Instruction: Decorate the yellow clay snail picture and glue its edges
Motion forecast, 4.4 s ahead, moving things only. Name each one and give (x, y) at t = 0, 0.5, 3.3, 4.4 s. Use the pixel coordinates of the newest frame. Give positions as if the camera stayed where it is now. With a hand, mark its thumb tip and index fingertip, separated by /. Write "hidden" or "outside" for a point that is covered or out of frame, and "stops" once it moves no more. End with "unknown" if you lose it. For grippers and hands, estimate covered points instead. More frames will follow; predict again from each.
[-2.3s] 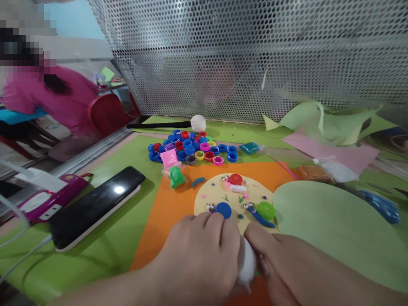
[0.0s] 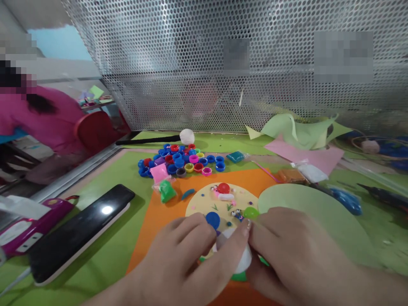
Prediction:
white clay in clear plastic packet: (235, 251) (229, 231) (266, 249) (276, 268)
left hand: (222, 253)/(245, 228) (220, 236)/(228, 220) (243, 240)/(258, 249) unknown
right hand: (256, 238)/(257, 256) (253, 255)/(248, 230) (281, 253)/(273, 260) (298, 265)/(295, 290)

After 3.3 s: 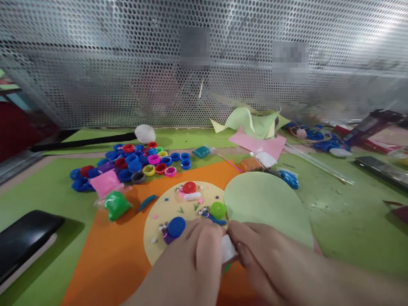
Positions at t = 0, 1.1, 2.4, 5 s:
white clay in clear plastic packet: (228, 249) (236, 269) (226, 250) (235, 252)
right hand: (242, 249)/(235, 258) (255, 260)/(254, 287) unknown

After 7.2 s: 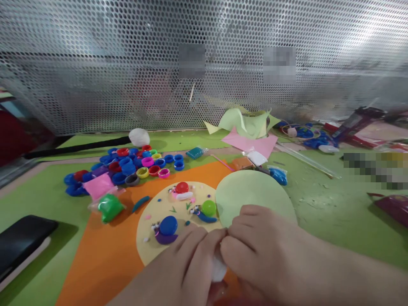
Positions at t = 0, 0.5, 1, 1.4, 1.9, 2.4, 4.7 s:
white clay in clear plastic packet: (219, 268) (223, 271) (226, 275) (220, 277) (215, 280) (210, 272) (226, 275)
right hand: (227, 258)/(238, 269) (246, 267)/(259, 283) (243, 301)/(250, 274) (236, 256)/(245, 282) (237, 263)/(235, 285) (231, 256)/(231, 282) unknown

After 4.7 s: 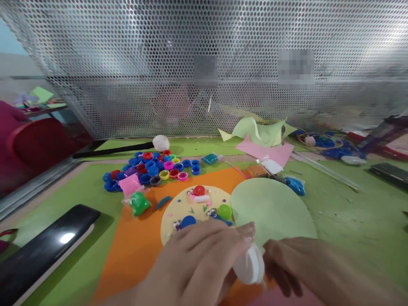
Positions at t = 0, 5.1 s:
white clay in clear plastic packet: (249, 263) (224, 250)
left hand: (228, 264)/(246, 240) (223, 250)/(227, 243)

